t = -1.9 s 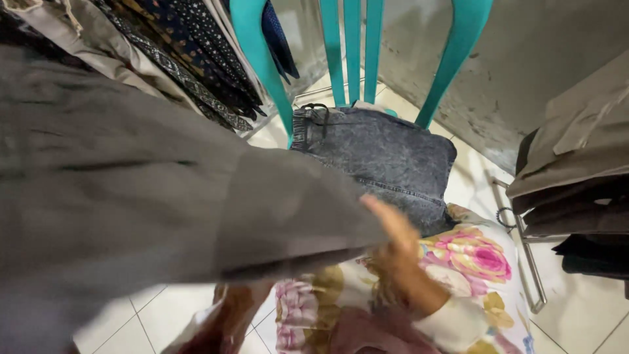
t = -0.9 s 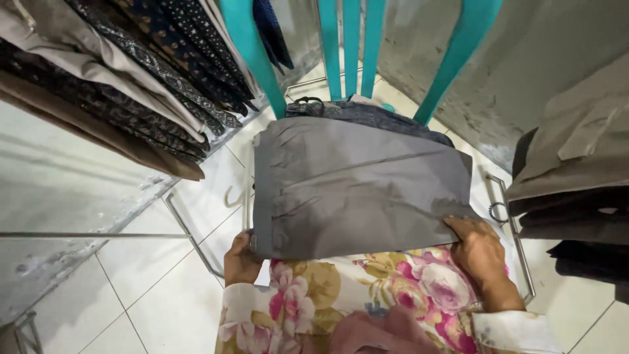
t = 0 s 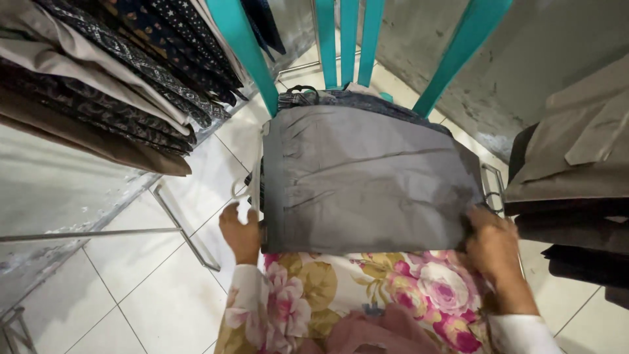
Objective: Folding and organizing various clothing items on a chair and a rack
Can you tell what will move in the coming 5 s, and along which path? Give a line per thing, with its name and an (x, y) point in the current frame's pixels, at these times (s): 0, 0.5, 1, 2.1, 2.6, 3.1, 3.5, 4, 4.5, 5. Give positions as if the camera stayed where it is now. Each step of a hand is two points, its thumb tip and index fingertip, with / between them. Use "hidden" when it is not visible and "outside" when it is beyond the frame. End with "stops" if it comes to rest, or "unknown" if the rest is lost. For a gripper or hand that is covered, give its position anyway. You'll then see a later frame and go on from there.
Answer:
grey shorts on a clip hanger: (369, 183) (377, 171) (377, 177) (370, 173) (373, 173) (365, 166) (364, 169) (376, 175) (370, 175) (372, 171)
left hand: (252, 212)/(239, 204) (330, 187)/(318, 160) (337, 188)/(317, 163) (291, 240)/(261, 234) (300, 237)/(295, 231) (299, 258)/(296, 253) (276, 228)/(254, 218) (282, 110)/(282, 113) (271, 109)/(273, 113) (272, 114)/(272, 113)
right hand: (478, 240)/(470, 212) (324, 176)/(326, 149) (335, 133)/(338, 110) (260, 230)/(263, 225) (262, 237)/(268, 233) (272, 105)/(272, 83) (293, 105)/(294, 113) (296, 107)/(296, 105) (288, 114)/(290, 115) (280, 109)/(284, 108)

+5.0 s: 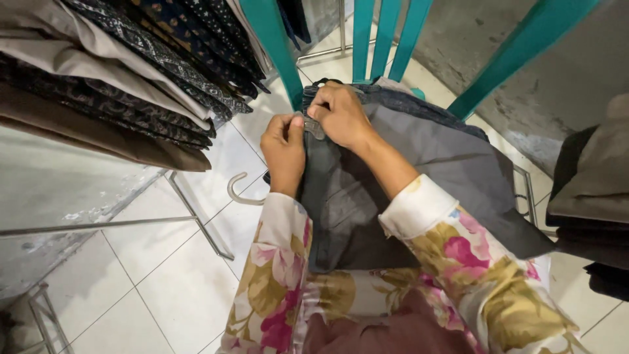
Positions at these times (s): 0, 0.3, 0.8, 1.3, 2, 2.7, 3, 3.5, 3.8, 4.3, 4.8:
grey shorts on a clip hanger: (408, 187) (394, 188) (388, 194) (393, 198) (394, 289) (396, 209) (388, 209) (371, 205) (382, 200) (384, 193) (381, 206)
left hand: (300, 118)/(300, 118) (298, 216)/(282, 200) (292, 247)/(268, 241) (284, 244)/(290, 238) (209, 347)/(220, 246) (278, 271)/(279, 237) (285, 256)/(279, 250) (277, 254)/(262, 254) (345, 268)/(346, 258) (393, 278)/(392, 276) (389, 279)/(391, 271)
right hand: (308, 112)/(313, 112) (366, 141)/(377, 121) (476, 197)/(489, 198) (448, 273)/(457, 232) outside (494, 292)/(492, 273) (410, 188)/(429, 160) (430, 174)/(438, 148) (409, 135)/(405, 126) (401, 114)/(402, 115) (362, 171)/(362, 144)

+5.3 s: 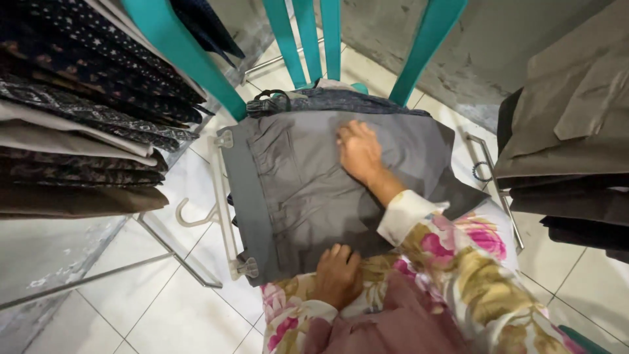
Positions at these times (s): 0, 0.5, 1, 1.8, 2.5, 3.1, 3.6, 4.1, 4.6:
grey shorts on a clip hanger: (339, 192) (340, 192) (343, 189) (340, 185) (329, 218) (329, 215) (326, 209) stops
left hand: (360, 266)/(356, 259) (346, 270)/(345, 258) (348, 275)/(345, 268) (328, 254)/(328, 243) (281, 297)/(283, 281) (342, 303)/(340, 286) (354, 286)/(355, 278) (350, 278)/(356, 269) (351, 278)/(353, 274)
right hand: (343, 142)/(338, 134) (289, 133)/(293, 133) (297, 163)/(296, 131) (435, 240)/(435, 228) (459, 308)/(458, 302) (355, 145)/(350, 139) (341, 138)/(342, 136) (314, 153)/(320, 122) (382, 159)/(402, 136)

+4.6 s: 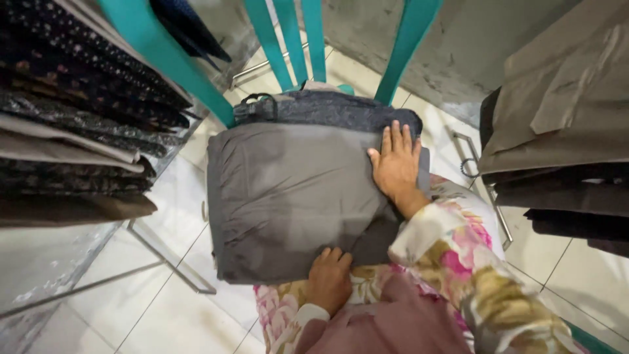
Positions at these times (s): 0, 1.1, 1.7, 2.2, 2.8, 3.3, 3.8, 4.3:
left hand: (345, 269)/(347, 264) (255, 124)/(255, 116) (300, 188)/(285, 164) (249, 258)/(226, 252) (240, 270)/(229, 262) (225, 276)/(228, 259) (213, 271)/(200, 259) (219, 288)/(197, 277)
right hand: (371, 151)/(389, 128) (340, 197)/(347, 167) (339, 198)/(345, 169) (377, 202)/(398, 171) (293, 227)/(289, 198) (318, 140)/(325, 113) (407, 166)/(423, 155) (323, 211)/(321, 181)

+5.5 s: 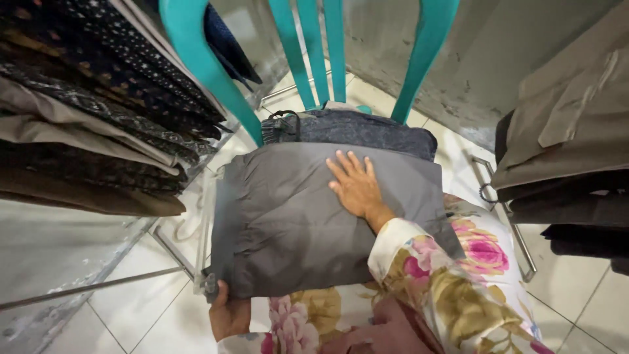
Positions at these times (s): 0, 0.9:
left hand: (221, 284)/(222, 272) (244, 312)/(228, 296)
right hand: (331, 185)/(330, 161) (380, 215)/(393, 189)

